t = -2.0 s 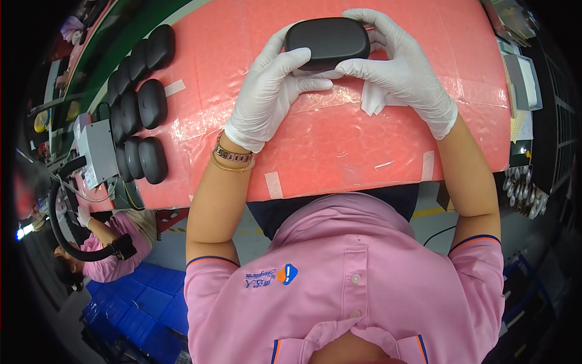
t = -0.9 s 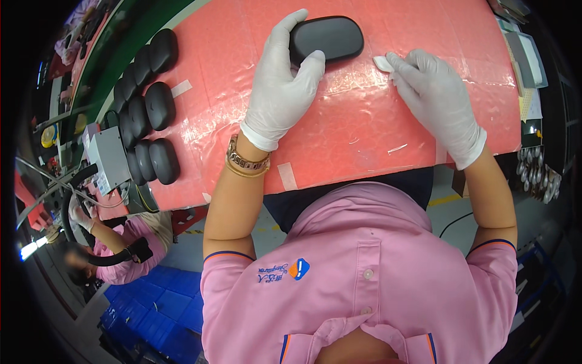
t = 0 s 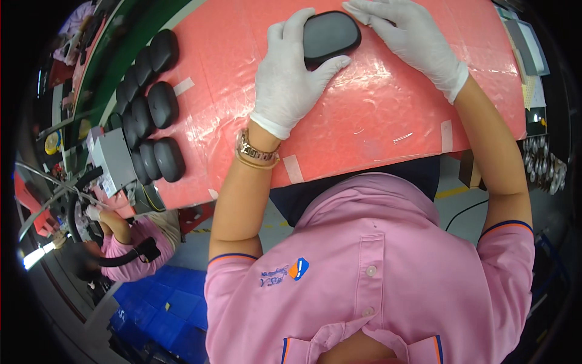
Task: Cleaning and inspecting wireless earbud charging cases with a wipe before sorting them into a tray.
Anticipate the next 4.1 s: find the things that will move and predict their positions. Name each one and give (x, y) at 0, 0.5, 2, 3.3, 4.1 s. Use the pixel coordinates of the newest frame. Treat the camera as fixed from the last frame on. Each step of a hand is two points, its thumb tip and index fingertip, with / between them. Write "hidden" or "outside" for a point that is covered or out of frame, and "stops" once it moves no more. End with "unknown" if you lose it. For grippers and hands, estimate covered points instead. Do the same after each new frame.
black earbud charging case: (327, 37) (343, 21) (326, 53) (345, 63) (347, 49)
white cleaning wipe: (356, 13) (407, 54) hidden (409, 48) (392, 36)
beige eraser block: hidden hidden (355, 36) (435, 6) (435, 6)
left hand: (341, 63)/(305, 15) (287, 39)/(285, 27) (352, 70)/(329, 19) (347, 90)/(330, 37) (350, 91)/(309, 32)
right hand: (369, 20)/(357, 4) (531, 55)/(532, 52) (360, 32)/(351, 33) (414, 66)/(404, 44) (402, 56)/(384, 24)

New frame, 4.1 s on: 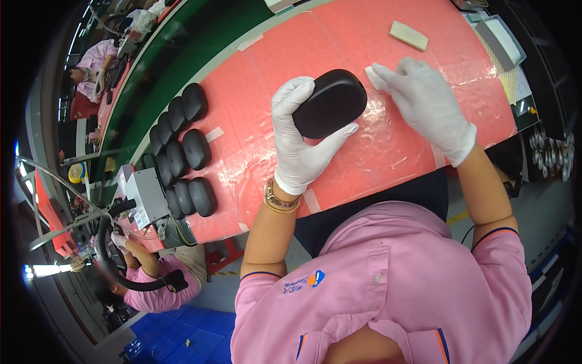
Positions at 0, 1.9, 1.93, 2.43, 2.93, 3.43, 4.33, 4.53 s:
black earbud charging case: (329, 104) (474, 74) stops
black earbud charging case: (194, 101) (333, 188) (335, 183) (333, 191) (363, 204) (317, 196) (212, 260) (214, 250)
left hand: (349, 131)/(309, 89) (363, 191)/(355, 153) (364, 183)/(342, 142) (377, 189)/(342, 138) (326, 201)/(371, 152) (280, 178)/(332, 150) (206, 251)/(212, 253) (193, 255)/(204, 245)
right hand: (387, 93)/(367, 69) (360, 186)/(346, 131) (356, 187)/(342, 129) (361, 192)/(345, 129) (410, 122)/(384, 117) (355, 199)/(346, 199) (381, 163)/(370, 157) (384, 154)/(374, 149)

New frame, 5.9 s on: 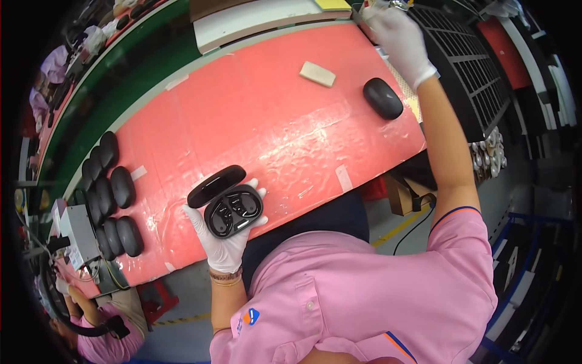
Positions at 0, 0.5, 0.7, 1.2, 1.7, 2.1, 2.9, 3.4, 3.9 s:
black earbud charging case: (230, 206) (235, 196) (243, 189) (241, 199) (242, 200) (243, 200) (239, 203) (240, 202) (234, 202)
white cleaning wipe: (369, 15) (328, 69) (304, 103) (243, 205) (258, 182) (264, 203) (259, 191) (256, 205) (302, 171)
left hand: (178, 208)/(234, 176) (182, 195)/(241, 165) (185, 197)/(241, 162) (187, 203)/(242, 172) (186, 203)/(242, 170) (183, 210)/(242, 171) (183, 212)/(242, 168) (183, 216)/(239, 169) (178, 211)/(232, 170)
right hand: (371, 26)/(365, 17) (409, 8)/(404, 2) unknown

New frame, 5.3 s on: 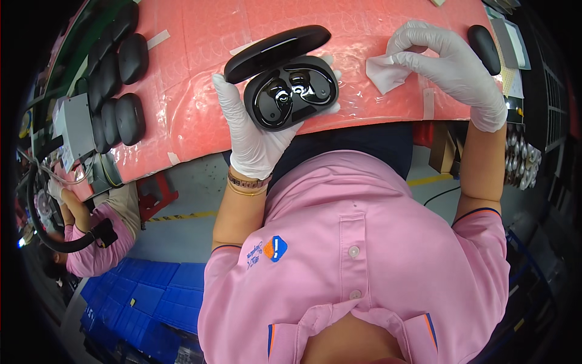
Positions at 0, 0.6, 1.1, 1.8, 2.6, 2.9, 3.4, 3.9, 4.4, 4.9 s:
black earbud charging case: (289, 86) (300, 83) (283, 77) (286, 76) (304, 83) (299, 83) (295, 87) (285, 82) (299, 87) (316, 127)
white cleaning wipe: (386, 72) (387, 42) (396, 72) (381, 54) (327, 89) (310, 111) (305, 85) (307, 87) (347, 80) (346, 79)
left hand: (203, 79)/(296, 49) (207, 57)/(324, 41) (195, 70)/(291, 39) (198, 71)/(293, 39) (223, 78)/(300, 48) (229, 96)/(299, 49) (241, 112)/(293, 51) (206, 82)/(280, 49) (228, 78)/(307, 54) (257, 95)/(329, 97)
right hand: (402, 60)/(398, 57) (420, 37)/(421, 32) (426, 48)/(424, 40) (391, 60)/(380, 35) (357, 108)/(320, 89) (341, 129)/(305, 106) (330, 121)/(297, 99) (331, 106)/(305, 85) (370, 90)/(350, 63) (381, 84)/(339, 74)

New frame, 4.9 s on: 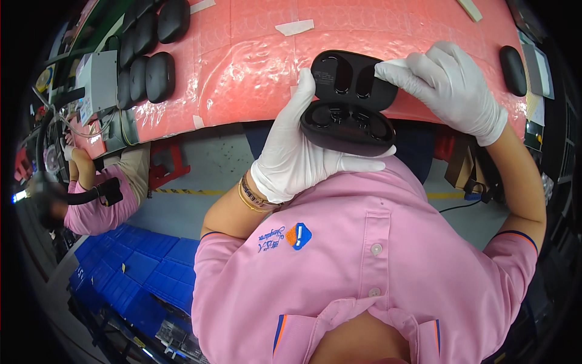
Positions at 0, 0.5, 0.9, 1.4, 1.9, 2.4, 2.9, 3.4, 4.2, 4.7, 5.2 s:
black earbud charging case: (350, 111) (358, 129) (363, 109) (350, 55) (350, 60) (360, 67) (353, 56) (370, 69) (352, 65) (355, 68) (355, 70)
white cleaning wipe: (385, 71) (348, 58) (369, 54) (352, 68) (367, 36) (350, 25) (351, 106) (373, 32) (368, 28) (353, 93) (352, 121)
left hand: (299, 69)/(366, 86) (320, 80)/(371, 96) (298, 65)/(379, 88) (322, 31)/(343, 19) (323, 34)/(345, 22) (326, 35)/(346, 20) (306, 25)/(351, 22) (338, 41)/(370, 45) (323, 36)/(372, 39) (326, 41)/(378, 48) (323, 39)/(378, 45)
right hand: (416, 83)/(380, 64) (394, 82)/(351, 64) (412, 74)/(378, 47) (380, 79)/(355, 51) (386, 72)/(361, 42) (382, 52)/(360, 26) (380, 110)/(355, 98) (400, 67)/(376, 37) (391, 57)/(373, 24) (381, 117)/(350, 92) (391, 132)/(359, 112)

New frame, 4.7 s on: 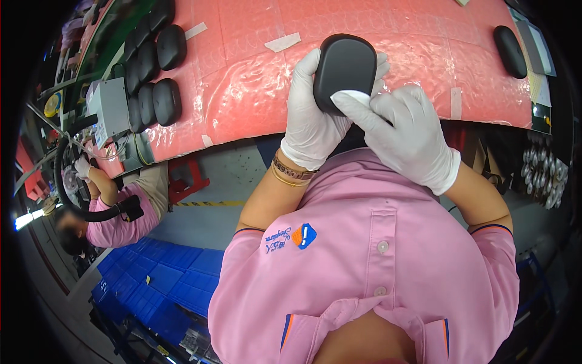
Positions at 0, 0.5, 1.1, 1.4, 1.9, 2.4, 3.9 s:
black earbud charging case: (346, 75) (344, 77) (329, 52) (338, 64) (373, 84) (504, 63) hidden
white cleaning wipe: (348, 99) (347, 129) (360, 86) (371, 72) (391, 41) stops
left hand: (312, 52)/(366, 50) (308, 51)/(364, 48) (315, 67)/(325, 32) (355, 83)/(294, 34) (369, 105)/(358, 47) (370, 62)/(357, 14) (309, 39)/(288, 9)
right hand: (377, 120)/(339, 101) (385, 135)/(348, 120) (359, 103)/(360, 58) (363, 86)/(362, 38) (400, 112)/(405, 34) (504, 61)/(497, 49) unknown

